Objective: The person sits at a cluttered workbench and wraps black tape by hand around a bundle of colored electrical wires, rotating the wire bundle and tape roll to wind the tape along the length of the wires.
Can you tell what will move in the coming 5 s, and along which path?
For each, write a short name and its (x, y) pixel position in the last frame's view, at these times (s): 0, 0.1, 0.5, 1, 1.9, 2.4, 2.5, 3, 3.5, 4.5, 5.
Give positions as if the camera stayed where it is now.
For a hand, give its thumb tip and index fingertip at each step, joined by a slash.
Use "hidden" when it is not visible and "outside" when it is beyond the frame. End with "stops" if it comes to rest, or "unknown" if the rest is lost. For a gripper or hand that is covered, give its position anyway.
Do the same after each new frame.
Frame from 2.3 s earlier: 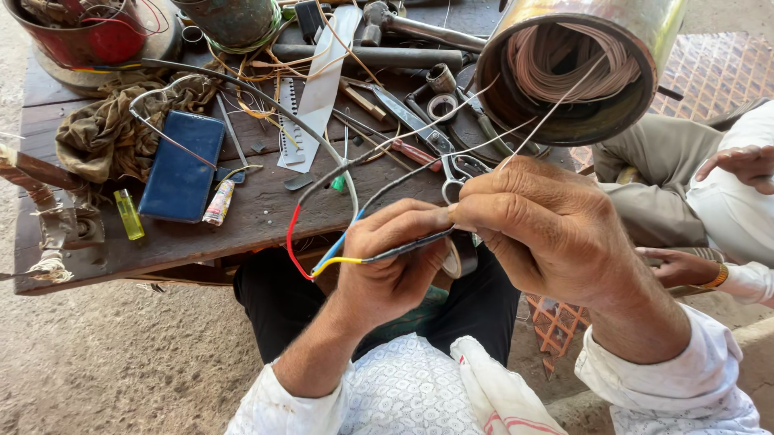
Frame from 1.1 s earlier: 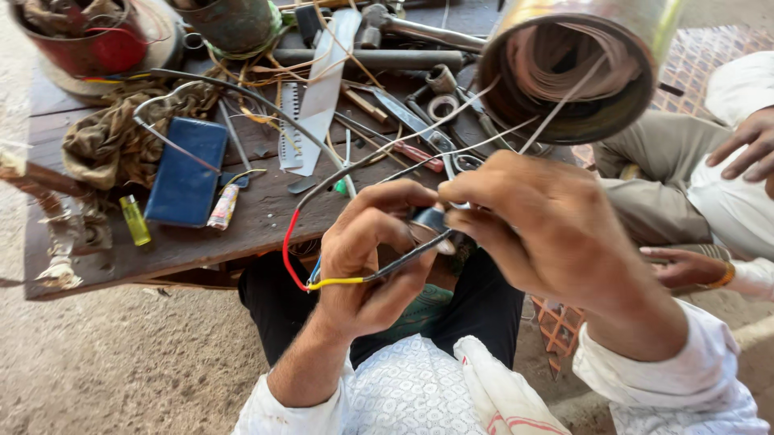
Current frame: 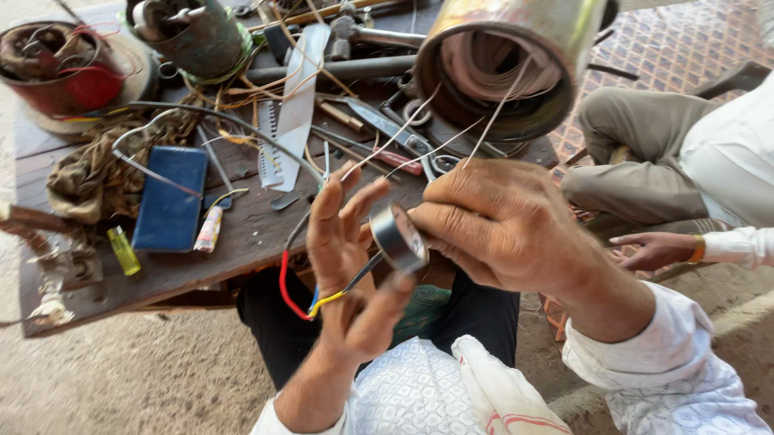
black tape roll: (398, 238) (369, 227) (372, 247) (397, 274) (330, 227) (358, 252) (365, 258) (363, 285) (345, 266) (354, 284) (341, 287)
gray cable with red, blue and yellow wires: (312, 313) (290, 320) (262, 318) (278, 308) (233, 320) (228, 303) (237, 303) (259, 306) (227, 323) (220, 321) (239, 321)
left hand: (402, 272)/(339, 188) (380, 279)/(319, 185) (356, 232)/(367, 214) (386, 271)/(385, 237) (340, 268)/(317, 274) (348, 241)/(346, 219) (355, 243)/(352, 222) (352, 280)/(382, 263) (345, 292)/(327, 270) (345, 262)/(337, 240) (322, 278)/(353, 262)
right hand: (417, 240)/(414, 210) (406, 243)/(407, 218) (396, 251)/(393, 225) (400, 234)/(375, 220) (357, 236)/(383, 222) (378, 232)/(346, 215) (385, 233)/(353, 217) (388, 240)/(352, 221) (364, 254)/(345, 228) (363, 265)/(331, 243) (349, 270)/(331, 234)

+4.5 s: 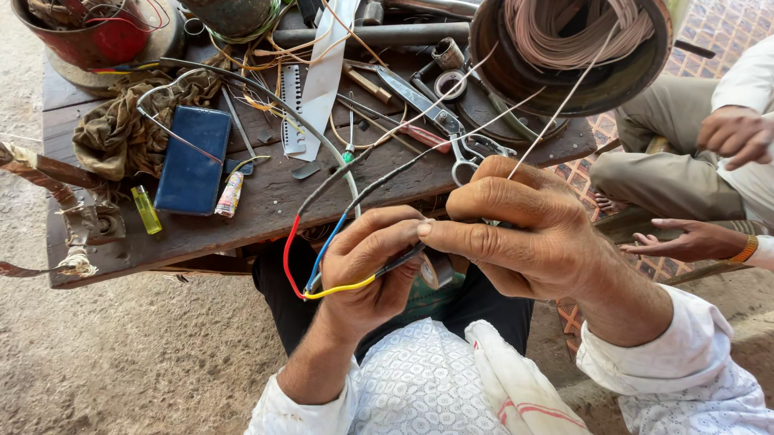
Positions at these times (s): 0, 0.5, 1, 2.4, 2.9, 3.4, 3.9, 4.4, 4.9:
black tape roll: (435, 268) (416, 270) (409, 236) (417, 241) (428, 278) (443, 298) (426, 259) (433, 268) (446, 302)
gray cable with red, blue and yellow wires: (306, 295) (321, 296) (314, 306) (323, 318) (297, 305) (330, 312) (334, 307) (308, 296) (335, 306)
left hand: (423, 245)/(423, 223) (399, 259)/(427, 245) (419, 260)/(398, 270) (416, 300)/(382, 240) (414, 266)/(422, 244) (438, 285)/(439, 266) (439, 298)/(415, 249) (419, 265)/(433, 244) (439, 290)/(440, 264)
right hand: (450, 251)/(431, 227) (437, 254)/(429, 217) (423, 232)/(449, 230) (440, 263)/(444, 232) (448, 270)/(433, 247) (452, 259)/(430, 240) (444, 267)/(444, 235) (449, 282)/(457, 250) (459, 266)/(441, 249)

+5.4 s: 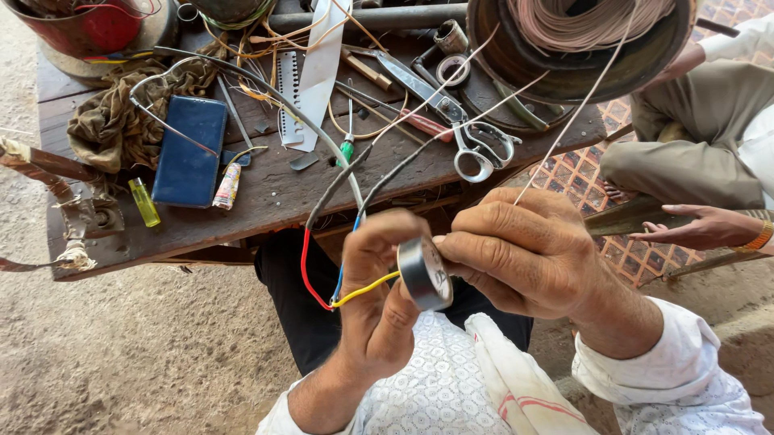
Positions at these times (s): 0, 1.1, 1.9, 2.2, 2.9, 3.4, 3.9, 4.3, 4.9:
black tape roll: (424, 274) (436, 297) (418, 240) (419, 272) (413, 306) (419, 269) (434, 298) (419, 302) (415, 268)
gray cable with red, blue and yellow wires: (334, 304) (325, 303) (321, 315) (293, 303) (326, 308) (335, 314) (322, 305) (326, 303) (318, 317)
left hand: (411, 281)/(408, 227) (426, 290)/(430, 259) (404, 279)/(410, 211) (412, 265)/(421, 240) (410, 296)/(426, 295) (420, 286)/(428, 227) (427, 281)/(432, 257) (414, 301)/(427, 291) (408, 285)/(428, 238)
right hand: (441, 265)/(446, 236) (451, 263)/(424, 241) (422, 264)/(446, 248) (431, 283)/(428, 257) (441, 272)/(419, 248) (425, 260)/(446, 249) (450, 271)/(431, 254) (439, 284)/(424, 254) (429, 276)/(442, 254)

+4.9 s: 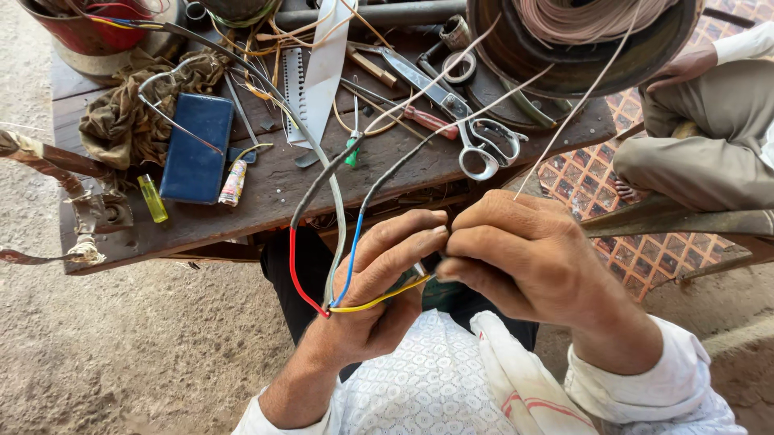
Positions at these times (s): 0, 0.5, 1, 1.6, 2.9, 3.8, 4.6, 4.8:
black tape roll: (426, 262) (427, 300) (422, 289) (423, 271) (411, 240) (368, 248) stops
gray cable with red, blue and yellow wires: (330, 309) (314, 307) (322, 298) (321, 294) (323, 297) (279, 285) (310, 242) (308, 244)
left hand: (418, 279)/(439, 232) (424, 281)/(424, 258) (408, 283)/(434, 281) (405, 277)/(420, 234) (405, 273)/(401, 271) (352, 262)/(372, 268) (386, 274)/(344, 199) (389, 279)/(363, 215)
right hand: (440, 270)/(454, 248) (442, 269)/(420, 251) (425, 270)/(416, 239) (427, 255)/(436, 233) (403, 243)/(440, 251) (387, 276)/(396, 227) (391, 271)/(376, 218) (414, 242)/(385, 216)

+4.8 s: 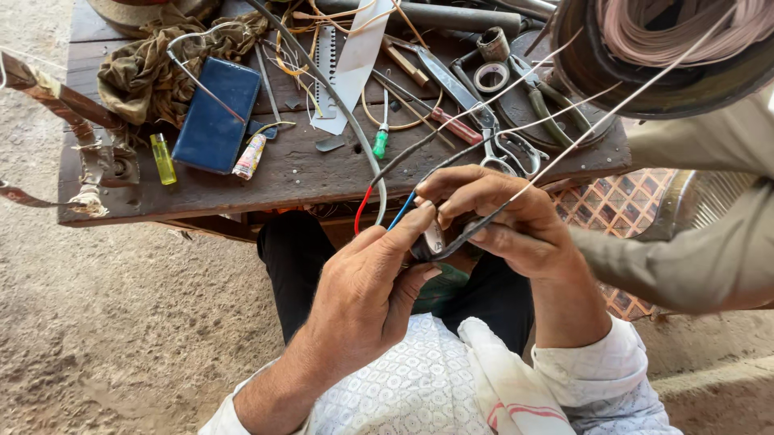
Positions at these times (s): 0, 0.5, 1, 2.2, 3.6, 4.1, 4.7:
black tape roll: (428, 238) (428, 253) (446, 267) (472, 283) (446, 278) (437, 273) (448, 334)
gray cable with red, blue and yellow wires: (373, 225) (367, 224) (377, 213) (358, 206) (365, 214) stops
left hand: (437, 271)/(428, 205) (420, 266)/(401, 203) (429, 249)/(421, 197) (417, 221)/(414, 210) (428, 289)/(432, 249) (412, 257)/(409, 247) (372, 192)/(359, 129)
right hand: (472, 238)/(445, 209) (440, 243)/(412, 233) (461, 259)/(426, 237) (474, 269)/(458, 261) (457, 268)/(458, 241) (441, 261)/(441, 238) (463, 309)/(435, 279)

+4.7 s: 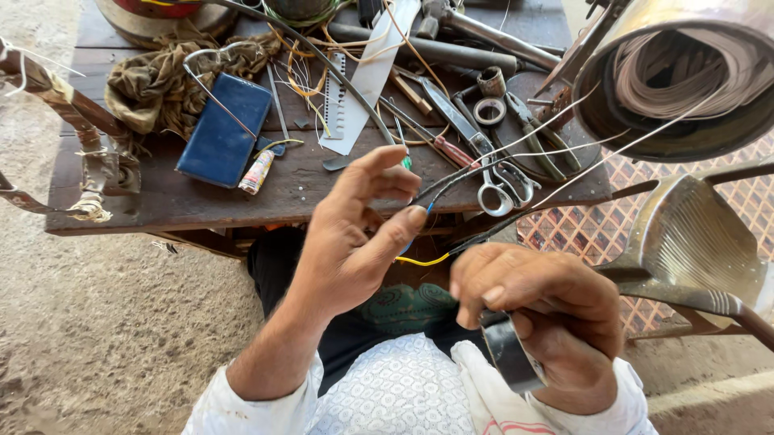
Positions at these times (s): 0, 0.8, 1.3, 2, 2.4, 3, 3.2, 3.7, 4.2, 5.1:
black tape roll: (510, 352) (420, 245) (421, 254) (415, 265) (416, 276) (390, 216) (399, 225) (416, 264) (429, 274) (432, 213)
gray cable with red, blue and yellow wires: (404, 242) (384, 247) (387, 226) (362, 214) (364, 218) (352, 220) (351, 222) (352, 214) (356, 208) (366, 218)
left hand: (412, 217)/(400, 158) (367, 229)/(380, 195) (386, 224)/(385, 223) (382, 244)/(385, 215) (386, 249)/(387, 228) (387, 265)/(382, 248) (395, 270)/(390, 252) (394, 255)/(380, 243) (382, 257)/(400, 222) (400, 249)/(402, 240)
right hand: (523, 328)/(494, 300) (423, 224)/(413, 210) (421, 234)/(409, 219) (422, 246)/(412, 196) (420, 260)/(425, 184) (394, 248)/(417, 193) (384, 223)/(400, 191) (422, 240)/(396, 227) (436, 256)/(416, 239) (402, 204)/(407, 180)

